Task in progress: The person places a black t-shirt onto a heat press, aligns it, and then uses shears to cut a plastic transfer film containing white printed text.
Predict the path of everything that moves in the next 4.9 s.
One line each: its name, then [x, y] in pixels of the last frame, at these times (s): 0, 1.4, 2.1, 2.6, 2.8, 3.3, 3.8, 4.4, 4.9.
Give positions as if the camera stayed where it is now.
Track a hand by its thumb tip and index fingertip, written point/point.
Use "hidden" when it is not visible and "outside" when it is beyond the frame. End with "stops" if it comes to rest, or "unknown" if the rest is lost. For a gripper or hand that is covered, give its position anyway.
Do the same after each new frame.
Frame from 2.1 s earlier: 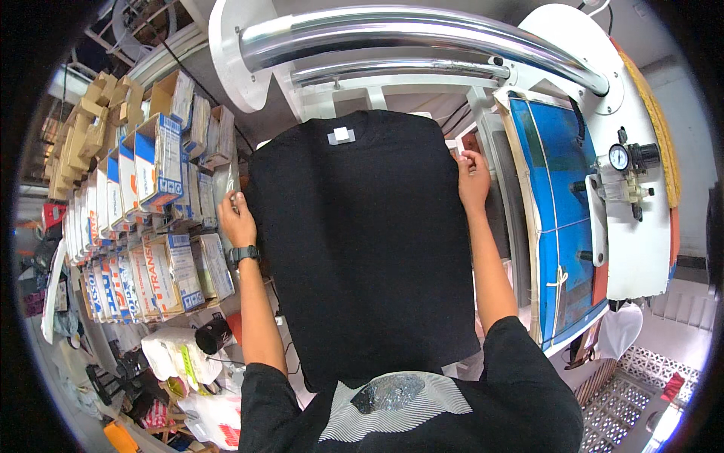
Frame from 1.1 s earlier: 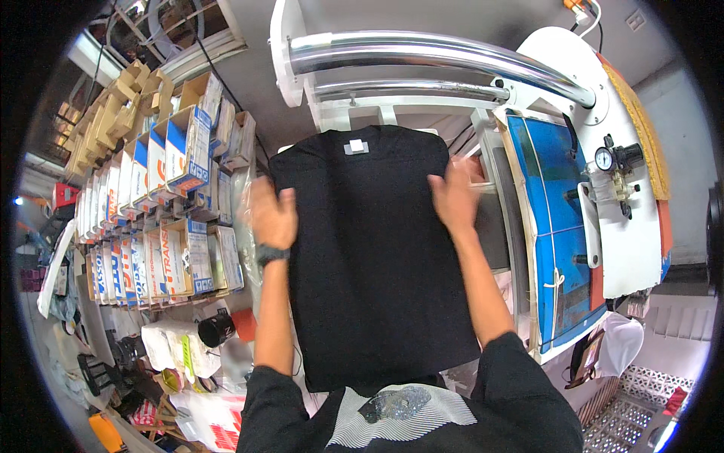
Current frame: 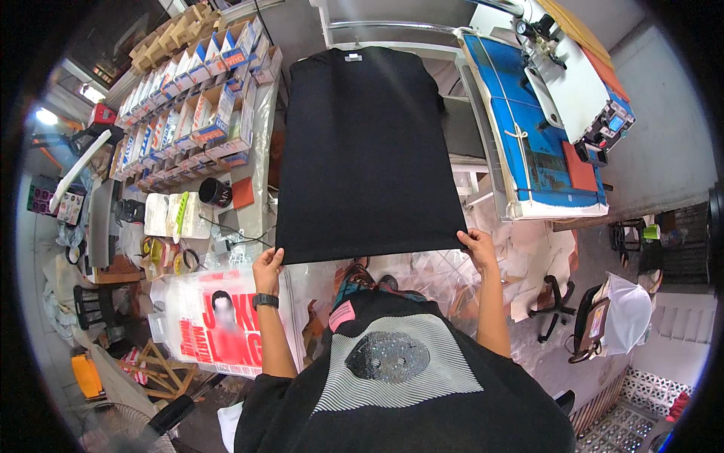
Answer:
large printed transfer film: [221, 317] [221, 317] [221, 317] [221, 317] [230, 326] [233, 323] [145, 295] [337, 110] [314, 139]
left hand: [281, 249]/[279, 248] [367, 128]/[368, 116] [273, 187]/[280, 192] [299, 279]/[301, 280] [286, 294]/[272, 288] [231, 345]/[232, 341] [186, 287]/[189, 281] [252, 107]/[253, 86] [249, 123]/[241, 112]
right hand: [458, 232]/[459, 235] [367, 91]/[370, 74] [458, 168]/[451, 190] [459, 258]/[463, 265] [426, 259]/[433, 260] [277, 262]/[283, 256] [289, 263]/[291, 259] [430, 315]/[429, 320] [447, 343]/[444, 351]

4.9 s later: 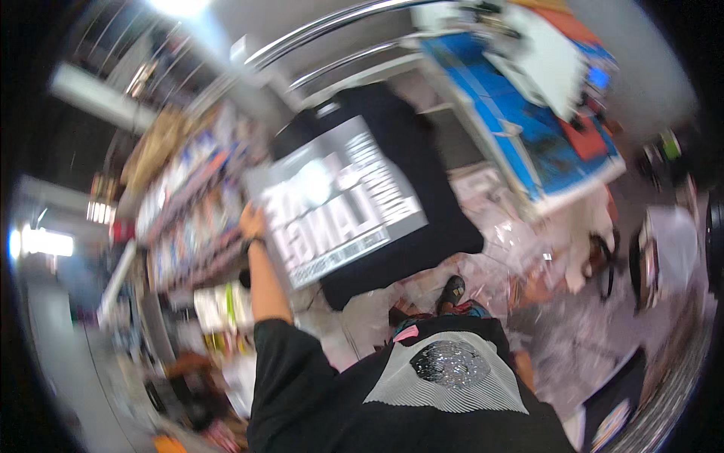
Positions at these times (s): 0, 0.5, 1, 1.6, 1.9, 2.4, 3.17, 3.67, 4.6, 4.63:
large printed transfer film: [334, 202] [359, 203] stops
stack of red-printed transfer sheets: hidden [302, 388] [315, 385] [305, 389] [305, 396] [310, 394] [312, 403] [306, 403] [299, 409] [298, 409]
left hand: [269, 208]/[258, 199] [344, 332]/[311, 328] [342, 347]/[326, 340] [306, 350]/[297, 355] [287, 383]/[283, 371] [283, 404]/[274, 388] [280, 418]/[266, 401] [287, 419]/[260, 405] stops
right hand: [514, 348]/[513, 356] [451, 313]/[458, 313] [403, 324]/[407, 321] [318, 354]/[316, 348] [295, 378]/[296, 380] [320, 371]/[319, 362] [338, 390]/[334, 378] [321, 371]/[324, 357] [316, 384]/[308, 374] [318, 381]/[307, 371]

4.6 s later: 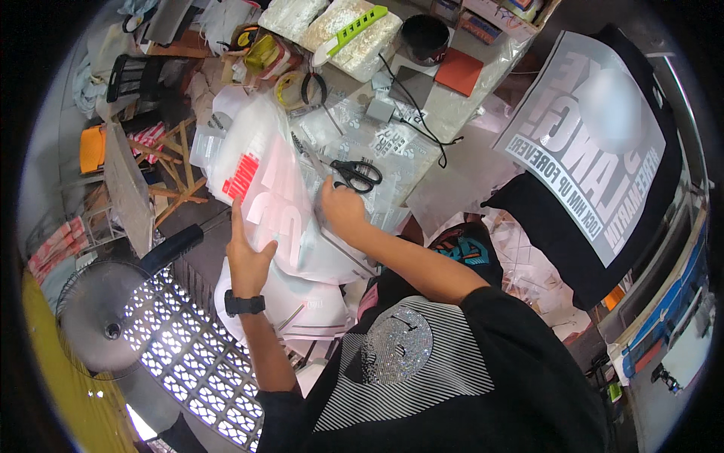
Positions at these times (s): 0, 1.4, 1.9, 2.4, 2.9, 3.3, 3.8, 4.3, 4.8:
black-handled scissors: [343, 170] [609, 317] [621, 299] [623, 290] [620, 289] [628, 289] [636, 284] [642, 279] [649, 271]
stack of red-printed transfer sheets: [283, 221] [320, 187] stops
left hand: [270, 244]/[235, 194] [584, 209]/[595, 174] [586, 212]/[598, 179] unknown
right hand: [333, 201]/[332, 178] [547, 288]/[540, 272] [551, 274]/[546, 263] [547, 270]/[547, 261] [544, 271]/[546, 263] [547, 271]/[565, 254] [557, 262]/[576, 246] [570, 254]/[582, 237] [583, 244]/[590, 230]

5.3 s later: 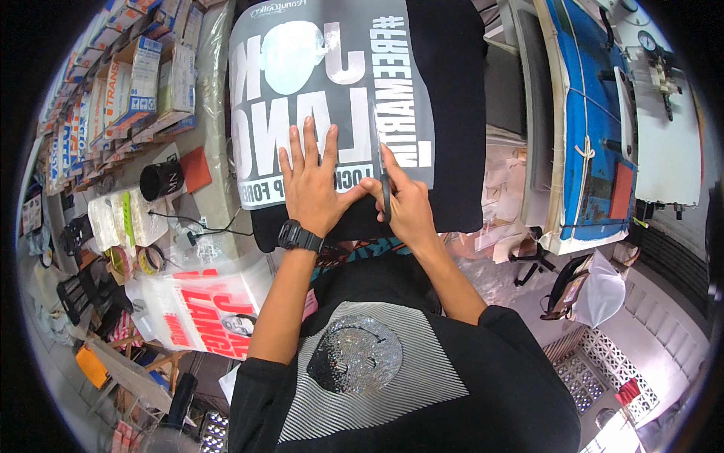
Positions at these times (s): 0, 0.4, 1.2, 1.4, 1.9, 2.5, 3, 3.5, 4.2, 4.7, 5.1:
large printed transfer film: [328, 96] [328, 96] [328, 96] [328, 96] [321, 83] [325, 94] [340, 101] [331, 105] [320, 109] [210, 317] [214, 303]
#FREEMARTIN transfer film strip: hidden hidden hidden [402, 92] [449, 112] [272, 227] [174, 260] [170, 256] [175, 254] [232, 407] [248, 420]
black-handled scissors: [382, 172] [380, 149] [375, 80] [371, 17] [433, 155] [365, 183] [363, 168] [472, 199] [333, 188] [200, 388] [192, 273]
right hand: [363, 182]/[382, 149] [359, 158]/[379, 133] [350, 79]/[373, 65] [352, 14]/[372, 5] [452, 182]/[454, 146] [343, 194]/[352, 147] [351, 180]/[376, 148] [454, 196]/[466, 180] [352, 196]/[334, 168] [219, 376]/[197, 374] [192, 280]/[185, 272]

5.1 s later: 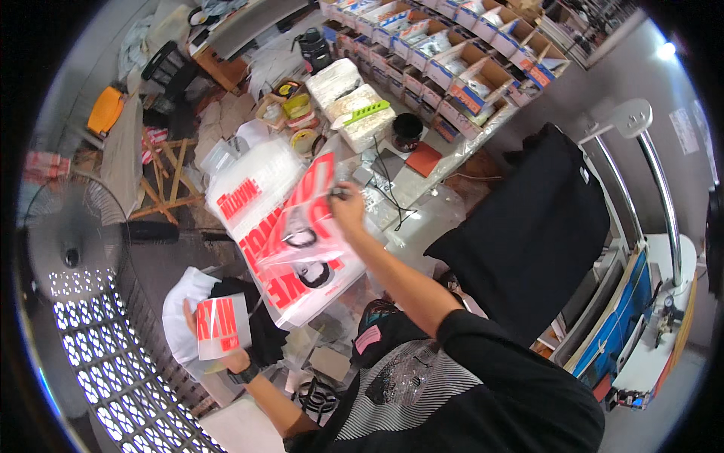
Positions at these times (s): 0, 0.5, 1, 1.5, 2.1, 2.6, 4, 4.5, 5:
large printed transfer film: [303, 226] [269, 217] stops
#FREEMARTIN transfer film strip: [222, 325] [341, 217] [527, 255] [541, 260] [520, 249] [564, 233] [533, 266] stops
black-handled scissors: [336, 194] [472, 220] [510, 322] [506, 317] [503, 328] [506, 339] [492, 324] stops
left hand: [212, 315]/[187, 300] [345, 228]/[332, 193] [507, 276]/[539, 248] [541, 278]/[558, 252] [510, 279]/[522, 261] [565, 194]/[563, 194] [517, 286]/[527, 269] stops
right hand: [329, 196]/[332, 186] [457, 232]/[462, 218] [503, 332]/[494, 322] [500, 322]/[494, 314] [497, 333]/[491, 325] [496, 345]/[496, 331] [484, 321]/[486, 317] [484, 320]/[485, 317] [487, 319]/[495, 315]

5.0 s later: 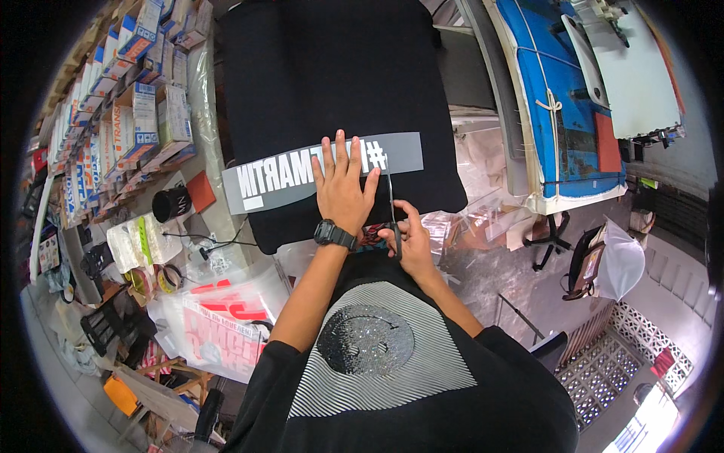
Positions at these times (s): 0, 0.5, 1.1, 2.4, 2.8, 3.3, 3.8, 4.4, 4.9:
#FREEMARTIN transfer film strip: [320, 169] [320, 169] [330, 112] [330, 118] [330, 118] [350, 125] [301, 149] [306, 164] [306, 164]
black-handled scissors: [394, 215] [394, 136] [395, 236] [379, 236] [378, 235] [390, 230] [383, 225] [379, 220] [378, 218]
left hand: [375, 170]/[355, 138] [375, 171]/[349, 138] [344, 168]/[333, 140] [345, 175]/[338, 144] [357, 181]/[340, 144] [305, 168]/[306, 140] [343, 157]/[337, 130] [350, 172]/[333, 145] [357, 174]/[333, 145]
right hand: [379, 229]/[391, 206] [382, 175]/[399, 134] [385, 261]/[387, 249] [362, 249]/[369, 234] [363, 248]/[368, 234] [377, 252]/[383, 236] [370, 243]/[372, 233] [364, 235]/[370, 226] [361, 236]/[369, 225]

